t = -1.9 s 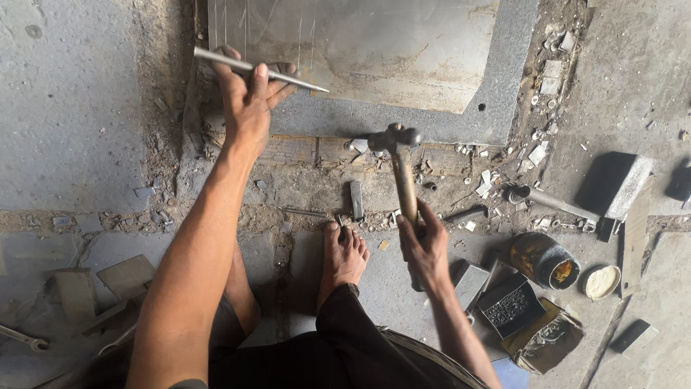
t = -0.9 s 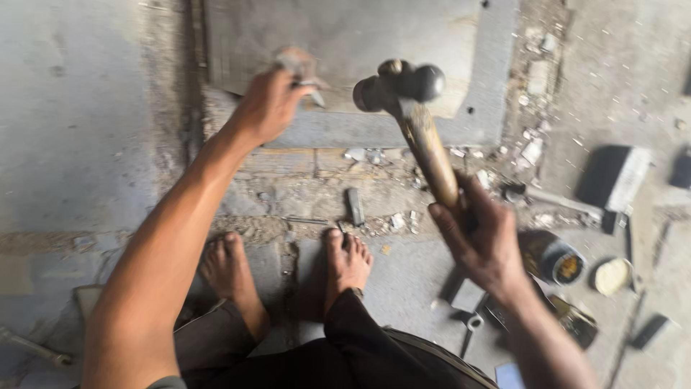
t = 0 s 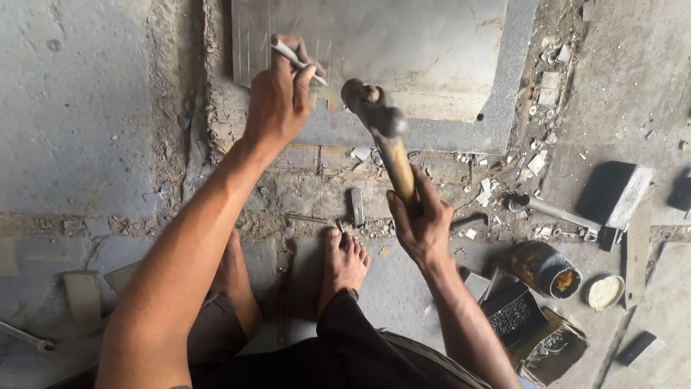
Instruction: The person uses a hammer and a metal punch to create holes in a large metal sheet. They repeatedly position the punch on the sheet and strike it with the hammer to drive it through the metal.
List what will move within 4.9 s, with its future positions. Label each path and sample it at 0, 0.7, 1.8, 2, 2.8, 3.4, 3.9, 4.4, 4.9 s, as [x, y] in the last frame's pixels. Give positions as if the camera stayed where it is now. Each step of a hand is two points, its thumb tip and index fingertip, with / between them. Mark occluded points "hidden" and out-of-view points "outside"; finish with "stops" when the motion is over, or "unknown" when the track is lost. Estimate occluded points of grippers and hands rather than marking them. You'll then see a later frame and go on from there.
ball-peen hammer with wooden handle: [395, 160] [407, 193] [408, 198] [408, 199] [589, 219] [442, 171] [436, 186] [387, 142] [411, 245]
pointed steel punch: [299, 62] [172, 84] [220, 86] [217, 90] [305, 76] [311, 70] [318, 50] [306, 51] [235, 85]
large metal sheet: [367, 52] [305, 45] [283, 31] [285, 32] [278, 17] [278, 17] [278, 17] [278, 17] [280, 7]
left hand: [305, 59]/[304, 52] [177, 52]/[164, 64] [237, 53]/[232, 70] [216, 46]/[221, 71] [312, 72]/[312, 66] [322, 76]/[324, 79] [319, 53]/[322, 42] [317, 50]/[314, 46] [247, 61]/[246, 79]
right hand: [395, 190]/[411, 164] [402, 223]/[414, 210] [400, 226]/[416, 211] [401, 226]/[415, 212] [468, 253]/[477, 218] [433, 223]/[444, 194] [426, 223]/[440, 215] [391, 171]/[399, 156] [404, 255]/[396, 253]

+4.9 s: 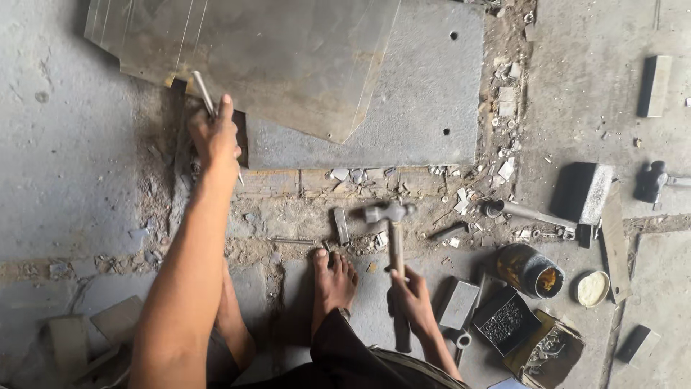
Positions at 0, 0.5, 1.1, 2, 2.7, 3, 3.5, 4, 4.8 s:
ball-peen hammer with wooden handle: [396, 259] [383, 266] [383, 266] [369, 279] [372, 282] [390, 274] [388, 220] [396, 230] [404, 231]
pointed steel punch: [218, 125] [211, 169] [169, 95] hidden hidden hidden [215, 110] [231, 115] [223, 117]
large metal sheet: [254, 56] [274, 29] [384, 41] [428, 67] [445, 78] [435, 80] [434, 79] [423, 82] [424, 83]
left hand: [229, 103]/[228, 119] [217, 148]/[224, 166] [183, 72]/[180, 100] [306, 260]/[317, 259] [314, 253]/[316, 258] [289, 159]/[281, 166] [239, 112]/[238, 123] [249, 121]/[246, 127] [225, 112]/[193, 96]
right hand: [392, 271]/[385, 270] [379, 119]/[375, 123] [329, 183]/[325, 187] [355, 275]/[355, 267] [355, 301]/[369, 278] [370, 290]/[412, 270] [368, 252]/[374, 251] [366, 254]/[371, 255] [376, 264]/[383, 256]

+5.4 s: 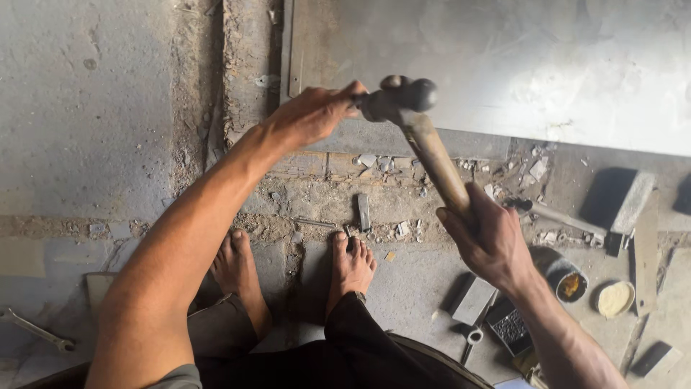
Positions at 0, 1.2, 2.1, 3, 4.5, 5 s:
ball-peen hammer with wooden handle: [434, 160] [372, 172] [410, 230] [411, 241] [408, 249] [414, 245]
pointed steel punch: [354, 102] [271, 88] [293, 130] [263, 114] [230, 93] [281, 101]
large metal sheet: [486, 67] [486, 67] [500, 60] [512, 81] [433, 79] [427, 75]
left hand: [352, 108]/[362, 117] [283, 87]/[277, 81] [300, 111]/[300, 111] [276, 129]/[280, 114] [225, 81]/[225, 69] [278, 93]/[243, 76]
right hand: [446, 215]/[458, 217] [374, 205]/[385, 194] [398, 249]/[399, 259] [408, 246]/[416, 239] [401, 259]/[405, 245] [405, 265]/[413, 241]

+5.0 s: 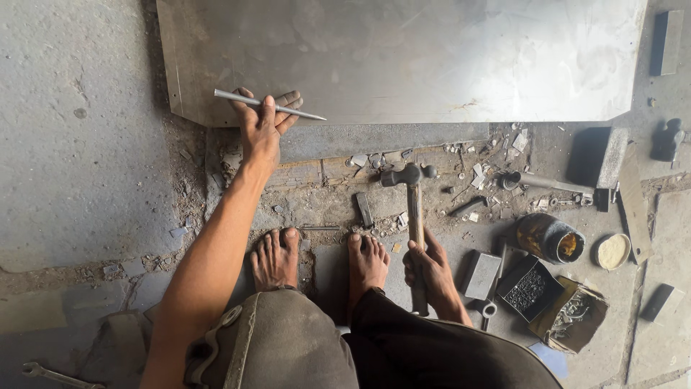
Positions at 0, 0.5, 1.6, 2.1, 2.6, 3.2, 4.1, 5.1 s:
ball-peen hammer with wooden handle: [416, 225] [413, 151] [389, 176] [368, 168] [407, 225] [407, 225] [409, 232] [397, 162]
pointed steel punch: [270, 106] [340, 112] [301, 91] [287, 93] [228, 158] [108, 182] [268, 117] [336, 112]
large metal sheet: [402, 61] [408, 68] [408, 68] [408, 68] [400, 66] [291, 69] [293, 72] [302, 75]
left hand: [266, 99]/[231, 88] [340, 113]/[352, 100] [309, 88]/[307, 81] [296, 96]/[287, 86] [227, 122]/[226, 140] [95, 144]/[95, 158] [264, 111]/[231, 100] [335, 117]/[340, 103]
right hand: [410, 243]/[415, 221] [434, 214]/[450, 177] [389, 208]/[403, 178] [373, 200]/[382, 179] [504, 146]/[488, 146] [396, 121]/[390, 124] [400, 253]/[400, 234] [418, 219]/[431, 181]

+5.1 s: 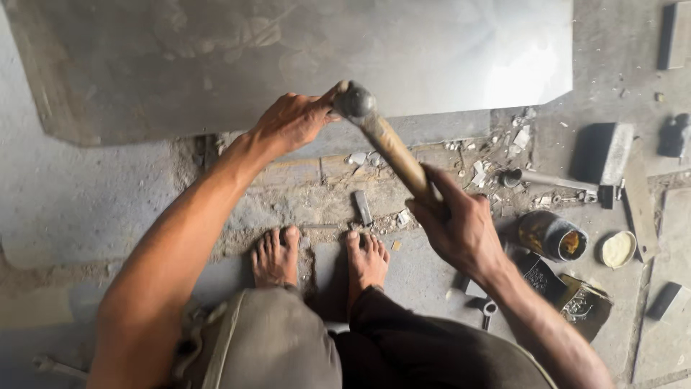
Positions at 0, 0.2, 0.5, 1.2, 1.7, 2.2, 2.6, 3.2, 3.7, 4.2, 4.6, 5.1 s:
ball-peen hammer with wooden handle: [397, 157] [415, 177] [431, 192] [368, 162] [410, 218] [410, 218] [410, 218] [414, 222] [467, 214] [406, 176] [439, 200] [402, 188]
pointed steel punch: [337, 106] [294, 108] [365, 126] [305, 85] [232, 179] [107, 179] [116, 184] [269, 120] [320, 110] [335, 121] [354, 149] hidden
large metal sheet: [297, 61] [297, 61] [297, 61] [297, 61] [313, 73] [254, 70] [242, 74] stops
left hand: [335, 111]/[340, 97] [312, 103]/[310, 99] [357, 123]/[375, 115] [311, 93]/[303, 83] [232, 147]/[233, 160] [96, 145]/[104, 157] [103, 150]/[102, 164] [262, 114]/[226, 107] [318, 110]/[317, 105] [330, 120]/[339, 114] [360, 152]/[365, 144] [248, 142]/[282, 119]
right hand: [419, 213]/[431, 175] [419, 228]/[434, 194] [425, 232]/[444, 200] [376, 198]/[385, 181] [497, 142]/[487, 147] [429, 107]/[424, 112] [416, 110]/[413, 120] [415, 247]/[425, 231] [442, 263]/[452, 245] [422, 229]/[434, 192] [433, 248]/[452, 215] [399, 224]/[415, 191]

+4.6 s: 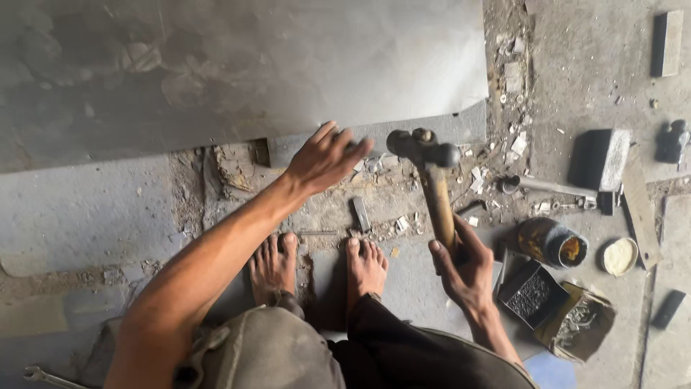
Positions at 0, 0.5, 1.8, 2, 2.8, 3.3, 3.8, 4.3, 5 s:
ball-peen hammer with wooden handle: [435, 194] [398, 183] [395, 224] [395, 224] [395, 224] [393, 219] [591, 267] [425, 182] [362, 162]
pointed steel punch: [351, 147] hidden [221, 175] [205, 166] [182, 126] [256, 107] [332, 118] [338, 145] [304, 94]
large metal sheet: [240, 69] [240, 69] [263, 64] [263, 60] [152, 74] [161, 74] stops
left hand: [358, 150]/[362, 142] [247, 141]/[280, 118] [220, 142]/[225, 159] [205, 136]/[209, 154] [186, 122]/[174, 115] [260, 103]/[224, 92] [326, 116]/[332, 114] [331, 141]/[350, 136] [308, 96]/[303, 89]
right hand: [430, 242]/[448, 210] [396, 219]/[412, 187] [453, 166]/[448, 172] [463, 105]/[456, 114] [360, 129]/[359, 135] [384, 241]/[388, 221] [458, 211]/[459, 218] [417, 229]/[433, 196] [369, 192]/[379, 174]

